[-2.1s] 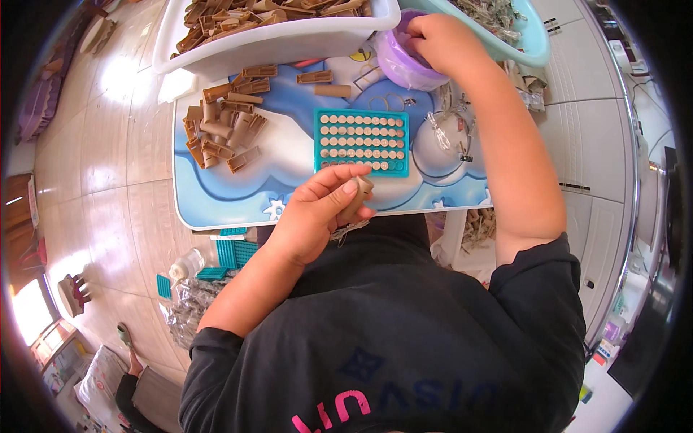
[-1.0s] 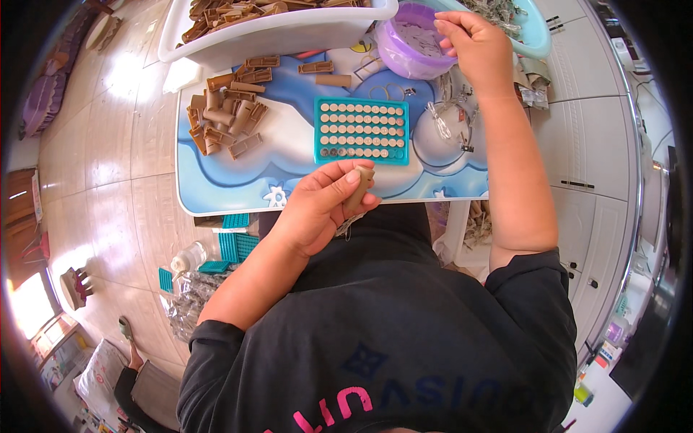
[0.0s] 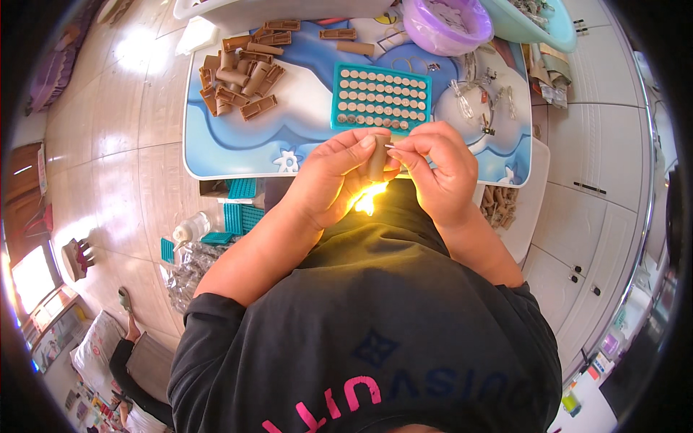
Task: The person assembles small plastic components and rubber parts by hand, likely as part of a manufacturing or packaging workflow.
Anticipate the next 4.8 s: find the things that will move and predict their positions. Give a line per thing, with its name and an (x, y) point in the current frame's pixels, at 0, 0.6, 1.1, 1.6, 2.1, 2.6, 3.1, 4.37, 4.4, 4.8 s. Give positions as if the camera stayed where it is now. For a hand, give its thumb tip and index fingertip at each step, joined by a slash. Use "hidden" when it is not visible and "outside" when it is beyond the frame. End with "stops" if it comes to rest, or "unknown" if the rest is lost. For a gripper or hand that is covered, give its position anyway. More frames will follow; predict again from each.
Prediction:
brown plastic tube with LED string: (378, 158) (379, 158) (377, 156) (380, 157) (430, 191) hidden hidden hidden hidden hidden
brown plastic half shell: hidden hidden hidden hidden hidden hidden (357, 192) (376, 179) (376, 178) (377, 172)
LED string with green circuit board: hidden hidden hidden hidden hidden hidden (506, 116) (399, 200) (397, 207) (386, 212)
left hand: (366, 133)/(386, 133) (374, 136)/(387, 133) (372, 134)/(389, 132) (371, 133)/(390, 134) (340, 130)/(337, 125) (262, 103)/(261, 97) (367, 168)/(361, 170) (399, 177)/(391, 173) (394, 169)/(390, 166) (351, 132)/(353, 118)
right hand: (397, 149)/(406, 146) (393, 154)/(403, 147) (397, 151)/(401, 144) (396, 150)/(402, 146) (454, 181)/(449, 171) (527, 184)/(531, 183) (517, 117)/(509, 121) (421, 165)/(416, 156) (424, 162)/(418, 154) (380, 176)/(363, 176)

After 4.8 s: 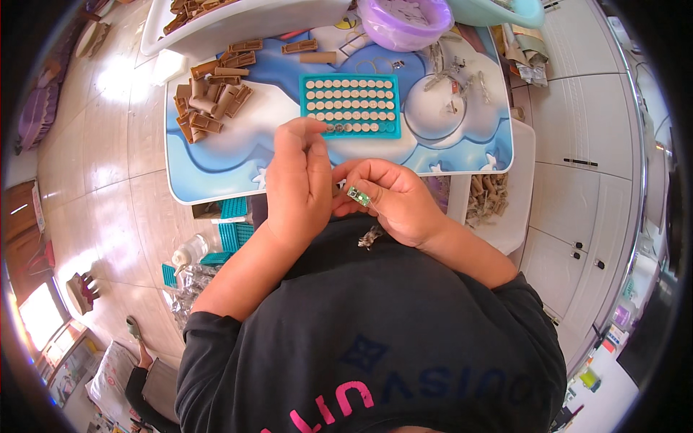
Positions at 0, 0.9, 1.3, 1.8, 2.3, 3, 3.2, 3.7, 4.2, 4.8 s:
teal tray of button batteries: (350, 106) (350, 106) (350, 106) (350, 106) (350, 106) (350, 106) (350, 106) (350, 106) (347, 104) (334, 106)
brown plastic half shell: (352, 178) (354, 163) (337, 154) (325, 142) (325, 145) (321, 147) (329, 153) (336, 156) stops
LED string with green circuit board: (364, 216) (344, 201) (335, 190) (335, 185) (330, 184) (330, 186) (335, 190) stops
silver button battery: hidden hidden hidden hidden hidden hidden hidden hidden (366, 129) (345, 135)
left hand: (320, 142)/(321, 128) (333, 146)/(353, 134) (325, 139)/(340, 131) (308, 130)/(319, 119) (313, 135)/(323, 125) (304, 132)/(319, 121) (313, 137)/(328, 128) (326, 142)/(338, 131) unknown
right hand: (353, 182)/(337, 184) (361, 144)/(361, 137) (348, 160)/(360, 135) (345, 172)/(353, 155) (339, 173)/(335, 163) (384, 131)/(384, 121) (378, 132)/(383, 125) (362, 140)/(365, 132) (375, 132)/(376, 123) (355, 139)/(357, 132)

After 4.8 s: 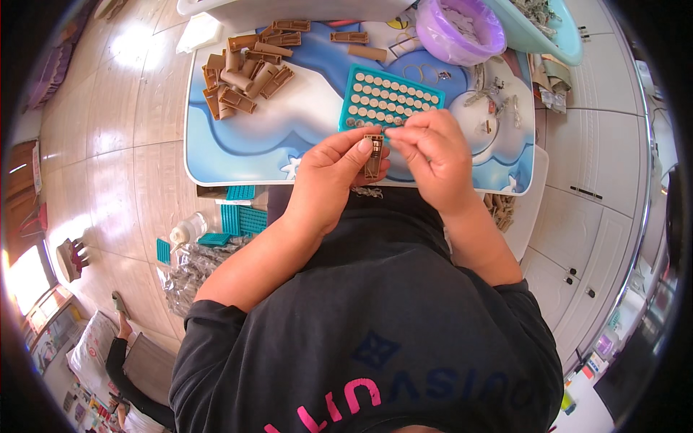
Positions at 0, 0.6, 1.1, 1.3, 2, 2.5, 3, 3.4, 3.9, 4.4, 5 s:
brown plastic half shell: (372, 156) (371, 155) (364, 160) (349, 158) (330, 147) (323, 142) (348, 154) (369, 160) (373, 163) (375, 165) (388, 168)
LED string with green circuit board: (368, 192) (367, 191) (366, 194) (356, 191) (344, 186) (341, 181) (357, 194) (373, 202) (362, 209) (363, 208) hidden
brown plastic half shell cover: hidden hidden hidden hidden hidden hidden (372, 129) (415, 148) (386, 163) (382, 166) (392, 167)
left hand: (365, 139)/(378, 131) (363, 137)/(376, 129) (358, 137)/(370, 130) (344, 132)/(359, 127) (318, 123)/(335, 121) (313, 121)/(330, 117) (336, 126)/(360, 127) (365, 135)/(381, 134) (364, 141)/(388, 139) (370, 145)/(390, 141) (394, 180)/(385, 142)
right hand: (396, 143)/(401, 136) (388, 143)/(397, 136) (372, 141)/(379, 140) (365, 139)/(365, 136) (299, 60)/(288, 55) (303, 55)/(288, 35) (378, 150)/(366, 100) (407, 176)/(418, 119) (385, 190)/(390, 135) (385, 191)/(385, 136) (402, 170)/(398, 145)

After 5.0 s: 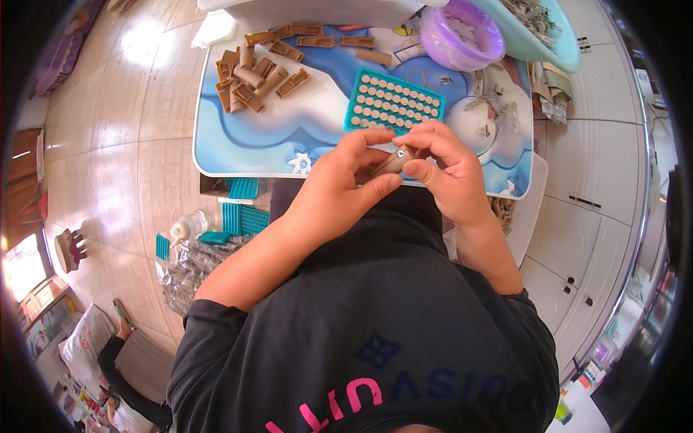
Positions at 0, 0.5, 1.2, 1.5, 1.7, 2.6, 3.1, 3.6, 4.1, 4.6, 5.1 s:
LED string with green circuit board: hidden hidden (357, 210) (363, 205) (360, 203) (366, 202) (365, 199) (366, 199) (363, 196) (368, 198) hidden
brown plastic half shell cover: (394, 163) (402, 157) (389, 176) (395, 178) (394, 175) (389, 168) (381, 159) (381, 161) (382, 159) (384, 161) (387, 165)
small white plastic tab: hidden hidden hidden hidden hidden (472, 30) (411, 131) (397, 146) (393, 148) (396, 153) hidden
left hand: (396, 176)/(388, 140) (390, 162)/(390, 159) (386, 153)/(403, 159) (394, 157)/(407, 158) (393, 158)/(404, 158) (384, 145)/(399, 147) (372, 135)/(393, 138) (371, 133)/(393, 139) (374, 132)/(393, 139) (377, 135)/(395, 141) (382, 143)/(399, 143)
right hand: (403, 167)/(400, 143) (418, 151)/(409, 142) (441, 101)/(436, 85) (456, 31)/(455, 22) (450, 29)/(445, 19) (477, 29)/(472, 22) (423, 133)/(421, 126) (411, 151)/(414, 147) (401, 160)/(405, 148) (405, 159)/(408, 152) (397, 166)/(399, 141)

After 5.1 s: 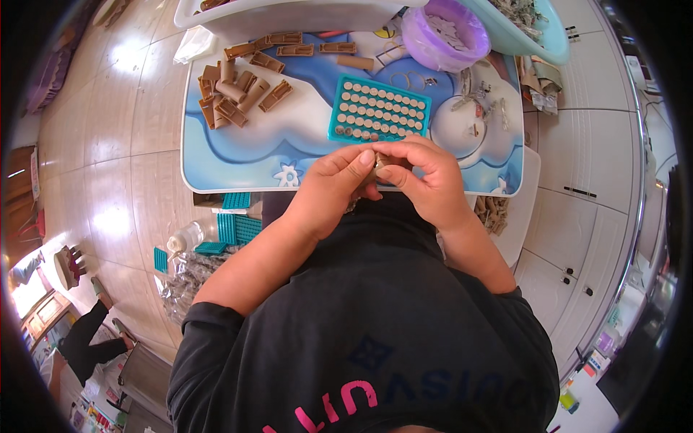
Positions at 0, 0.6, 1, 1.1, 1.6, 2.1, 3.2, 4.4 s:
brown plastic half shell: (370, 173) (381, 164) (391, 167) (407, 170) hidden hidden hidden hidden
brown plastic half shell cover: (374, 172) (384, 163) (395, 166) (410, 169) hidden hidden hidden hidden
brown plastic half shell: hidden hidden hidden hidden hidden (327, 142) (390, 185) (364, 176)
LED string with green circuit board: hidden hidden hidden hidden (480, 114) (482, 120) (461, 194) (408, 208)
left hand: (367, 151)/(385, 148) (381, 173)/(380, 162) (381, 173)/(381, 159) (355, 144)/(358, 128) (286, 95)/(283, 80) (326, 116)/(338, 111) (412, 185)/(424, 153) (368, 142)/(386, 152)
right hand: (384, 173)/(384, 147) (389, 160)/(386, 152) (407, 163)/(399, 153) (435, 162)/(427, 154) (513, 213)/(515, 212) (469, 127)/(483, 132) (451, 198)/(462, 178) (418, 168)/(426, 166)

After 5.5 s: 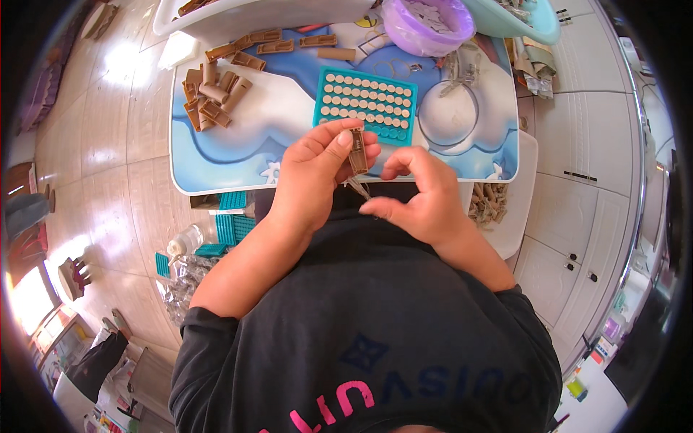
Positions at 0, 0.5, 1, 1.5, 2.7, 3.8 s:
brown plastic half shell: (357, 150) (353, 145) (348, 143) (353, 144) (353, 144) (340, 152)
LED string with green circuit board: (358, 188) (359, 209) (347, 193) (355, 190) (349, 193) (343, 188)
left hand: (349, 133)/(364, 127) (340, 127)/(353, 116) (337, 126)/(348, 113) (339, 128)/(351, 113) (340, 130)/(351, 118) (330, 139)/(337, 128)
right hand: (370, 197)/(392, 168) (378, 197)/(379, 198) (370, 180)/(381, 168) (370, 174)/(375, 165) (365, 178)/(362, 165) (385, 134)/(388, 127)

